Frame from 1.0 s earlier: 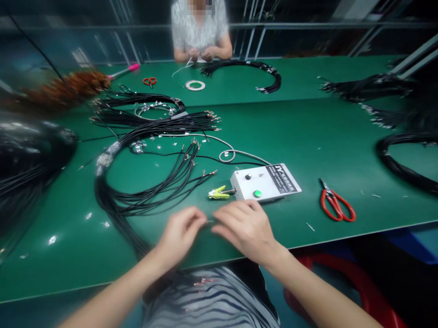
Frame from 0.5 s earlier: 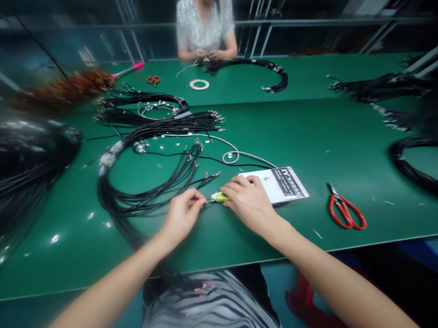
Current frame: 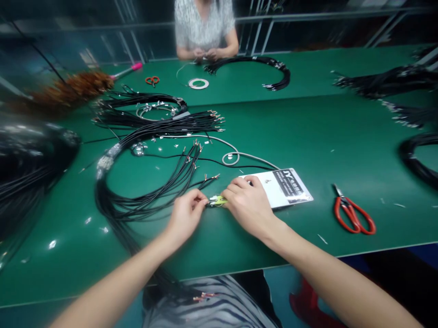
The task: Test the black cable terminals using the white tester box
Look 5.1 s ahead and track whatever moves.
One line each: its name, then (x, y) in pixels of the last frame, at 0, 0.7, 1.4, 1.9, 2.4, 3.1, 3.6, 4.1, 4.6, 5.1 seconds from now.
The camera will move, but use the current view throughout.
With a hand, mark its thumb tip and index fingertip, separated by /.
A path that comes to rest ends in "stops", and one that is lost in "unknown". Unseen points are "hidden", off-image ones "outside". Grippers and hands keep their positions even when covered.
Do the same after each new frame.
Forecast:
black cable: (205, 203) (206, 203) (196, 206) (186, 202) hidden hidden hidden hidden hidden hidden
black cable: hidden hidden hidden hidden (194, 293) (197, 277) (211, 249) (212, 245) (215, 243) (214, 239)
left hand: (207, 200)/(207, 205) (209, 199)/(208, 204) (199, 202)/(197, 207) (184, 208)/(184, 200) (193, 301)/(197, 293) (198, 267)/(194, 282) (206, 253)/(206, 259) (214, 243)/(215, 252) (214, 242)/(214, 252) (217, 233)/(215, 237)
right hand: (222, 195)/(227, 201) (244, 203)/(241, 195) (269, 220)/(263, 219) (255, 236)/(249, 231) (252, 238)/(245, 235) (243, 245)/(236, 242) (234, 245)/(227, 243) (220, 247)/(222, 245) (222, 244)/(222, 243) (218, 237)/(220, 245)

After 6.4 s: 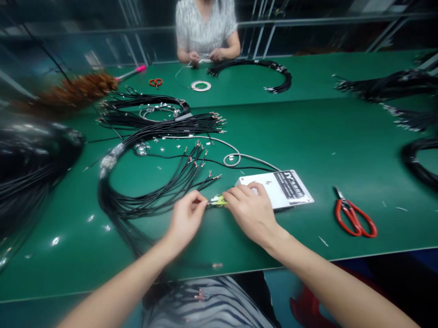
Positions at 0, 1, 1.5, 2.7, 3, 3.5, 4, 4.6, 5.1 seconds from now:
black cable: (206, 204) (208, 202) (199, 203) (204, 219) (154, 175) hidden hidden hidden hidden
black cable: (195, 266) (195, 266) (195, 266) (195, 266) (191, 260) (212, 246) (215, 242) (215, 241) (216, 245)
left hand: (208, 201)/(207, 207) (210, 200)/(209, 205) (201, 201)/(200, 206) (214, 218)/(210, 224) (158, 164)/(159, 167) (206, 236)/(208, 233) (216, 241)/(219, 250) (214, 240)/(217, 247) (215, 244)/(218, 253)
right hand: (229, 198)/(226, 198) (275, 216)/(271, 213) (266, 219)/(264, 219) (233, 237)/(232, 241) (220, 258)/(219, 264) (223, 242)/(221, 247) (221, 248)/(219, 254) (228, 233)/(223, 236) (225, 245)/(220, 246)

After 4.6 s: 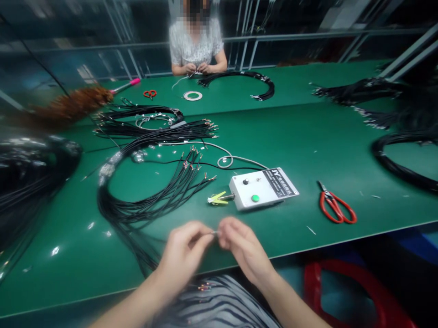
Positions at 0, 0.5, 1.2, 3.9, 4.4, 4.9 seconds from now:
black cable: (213, 234) (213, 238) (209, 237) hidden (206, 225) (208, 229)
left hand: (212, 234)/(215, 241) (213, 238)/(216, 247) (210, 236)/(205, 257) unknown
right hand: (223, 226)/(220, 230) (222, 236)/(217, 238) (215, 234)/(215, 242) unknown

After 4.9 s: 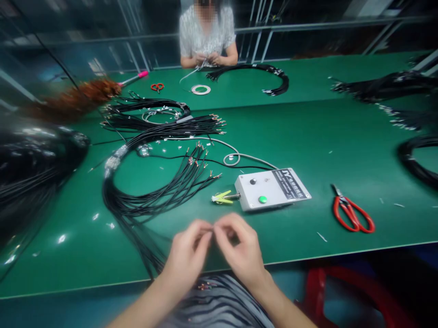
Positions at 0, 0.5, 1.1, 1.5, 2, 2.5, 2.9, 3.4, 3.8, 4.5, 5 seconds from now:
black cable: (211, 230) (207, 225) (207, 222) (207, 223) (202, 224) (197, 217) (196, 219) (196, 221) (195, 221) (200, 220) (211, 219)
left hand: (211, 233)/(215, 233) (208, 226)/(207, 229) (207, 222)/(207, 218) (206, 222)/(203, 222) (203, 222)/(200, 227) (198, 216)/(195, 222) (198, 219)/(194, 226) (198, 220)/(195, 227) (197, 220)/(194, 226) (202, 221)/(199, 223) (212, 219)/(212, 222)
right hand: (217, 227)/(217, 232) (211, 221)/(207, 224) (210, 222)/(211, 232) (216, 220)/(215, 227) (205, 220)/(209, 226) (215, 216)/(214, 217) (200, 220)/(197, 220) (201, 218)/(200, 216) (199, 218)/(199, 225) (203, 220)/(201, 222) (211, 221)/(213, 232)

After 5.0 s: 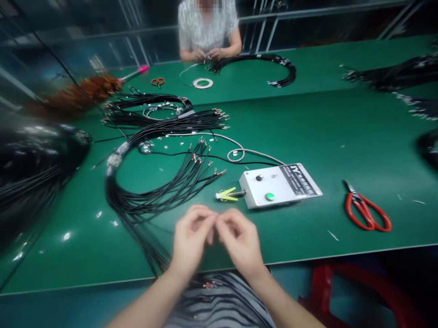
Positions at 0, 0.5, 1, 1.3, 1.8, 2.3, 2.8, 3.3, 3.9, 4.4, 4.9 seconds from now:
black cable: (216, 217) (214, 220) (212, 220) (210, 201) (212, 197) (213, 197) (214, 198) (203, 200) hidden hidden hidden
black cable: hidden hidden hidden hidden hidden hidden hidden hidden hidden (204, 287) (205, 227)
left hand: (216, 216)/(217, 220) (211, 219)/(216, 224) (210, 216)/(210, 224) (209, 200)/(209, 207) (212, 196)/(212, 203) (215, 195)/(215, 201) (216, 195)/(215, 201) (205, 198)/(204, 203) (213, 251)/(214, 255) (202, 286)/(206, 289) (203, 231)/(207, 234)
right hand: (216, 218)/(217, 230) (227, 219)/(223, 225) (223, 213)/(223, 218) (230, 197)/(230, 189) (235, 191)/(233, 195) (234, 192)/(233, 194) (279, 206)/(274, 203) (272, 213)/(270, 212) (255, 235)/(248, 228) (244, 247)/(237, 242) (208, 287)/(197, 283)

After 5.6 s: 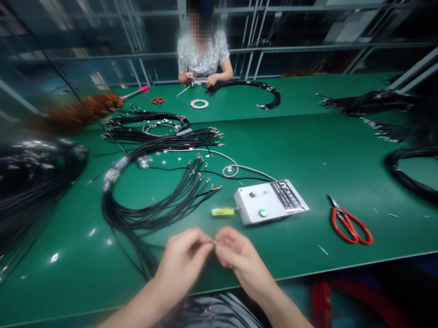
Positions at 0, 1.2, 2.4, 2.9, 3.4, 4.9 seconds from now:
black cable: (212, 242) (210, 244) hidden hidden (213, 246) (209, 213)
right hand: (217, 245)/(218, 240) (216, 251)/(219, 253) unknown

